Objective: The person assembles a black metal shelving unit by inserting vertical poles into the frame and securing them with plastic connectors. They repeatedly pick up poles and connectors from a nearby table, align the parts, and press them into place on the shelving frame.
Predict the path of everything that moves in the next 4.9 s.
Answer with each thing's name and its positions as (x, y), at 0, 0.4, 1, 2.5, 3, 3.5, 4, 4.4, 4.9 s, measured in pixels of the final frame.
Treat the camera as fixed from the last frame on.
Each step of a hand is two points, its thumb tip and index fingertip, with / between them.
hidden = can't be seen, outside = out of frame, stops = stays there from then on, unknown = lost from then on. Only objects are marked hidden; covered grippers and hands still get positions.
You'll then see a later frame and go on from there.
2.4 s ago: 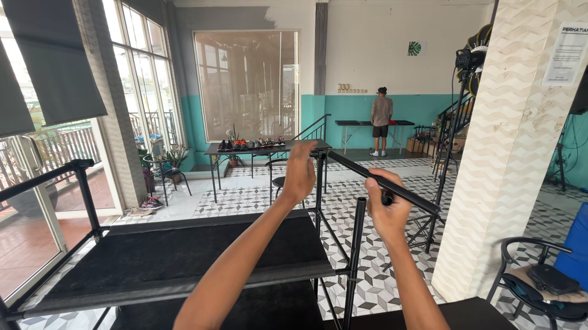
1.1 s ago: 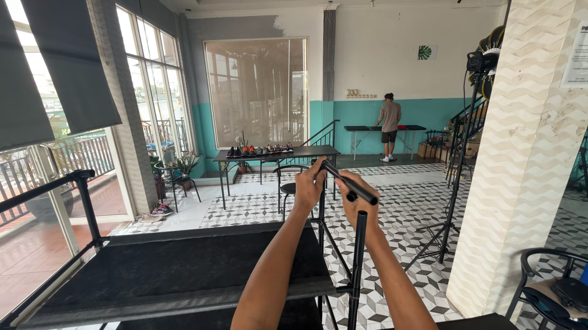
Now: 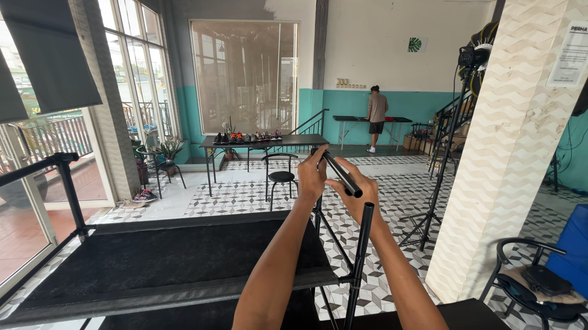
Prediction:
black plastic elbow connector: (348, 192) (388, 182) (380, 181) (370, 186) (374, 191) (380, 193) (377, 194) (372, 193) (369, 191)
left hand: (322, 161)/(326, 144) (335, 170)/(335, 140) (352, 186)/(363, 171) (355, 186)/(357, 180) (358, 182)/(361, 176) (356, 178)/(363, 174) (354, 179)/(365, 175) (351, 182)/(365, 175) (353, 184)/(364, 175)
right hand: (329, 181)/(339, 162) (372, 186)/(383, 172) (375, 186)/(385, 180) (363, 192)/(375, 181) (371, 199)/(379, 185) (375, 197)/(385, 189) (372, 196)/(381, 186) (367, 194)/(373, 183) (363, 197)/(366, 183)

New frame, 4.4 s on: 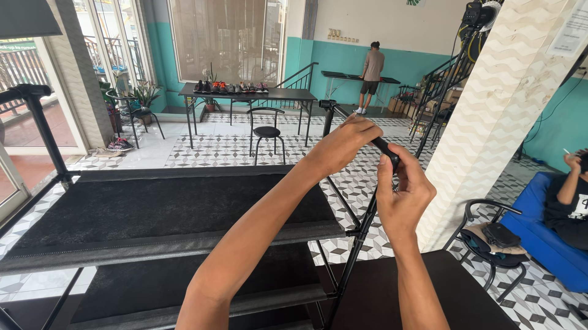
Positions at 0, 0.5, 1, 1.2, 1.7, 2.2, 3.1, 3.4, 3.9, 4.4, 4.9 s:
black plastic elbow connector: (391, 156) (387, 153) (389, 152) (384, 150) (385, 154) (382, 155) (379, 155) (380, 153) (381, 153) (400, 158) (400, 158)
left hand: (360, 143)/(377, 136) (362, 146)/(376, 136) (331, 119)/(326, 89) (313, 98)/(309, 97) (320, 98)/(329, 100) (327, 82)/(333, 106) (326, 78)/(327, 103) (325, 84)/(331, 101) (325, 88)/(331, 103) (308, 123)/(305, 124) (275, 228)/(270, 227)
right hand: (385, 157)/(392, 146) (379, 159)/(382, 145) (388, 162)/(395, 139) (384, 156)/(383, 139) (378, 157)/(377, 142) (375, 159)/(378, 143) (380, 164)/(375, 145) (379, 161)/(376, 142) (377, 160)/(377, 140) (372, 179)/(406, 160) (286, 251)/(292, 236)

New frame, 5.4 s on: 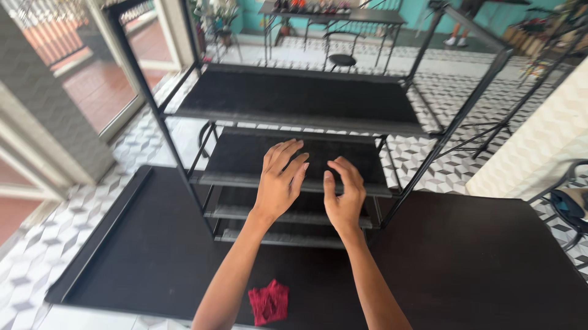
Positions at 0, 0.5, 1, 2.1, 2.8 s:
long black metal pole: (108, 235) (108, 235) (108, 235) (122, 178) (217, 114)
left hand: (306, 166)/(306, 156) (211, 232)/(212, 228) (114, 261)/(105, 256) (132, 249)/(127, 247) (192, 166)/(183, 160)
right hand: (328, 173)/(330, 163) (233, 228)/(231, 222) (185, 254)/(183, 253) (139, 214)/(143, 207) (226, 102)/(206, 84)

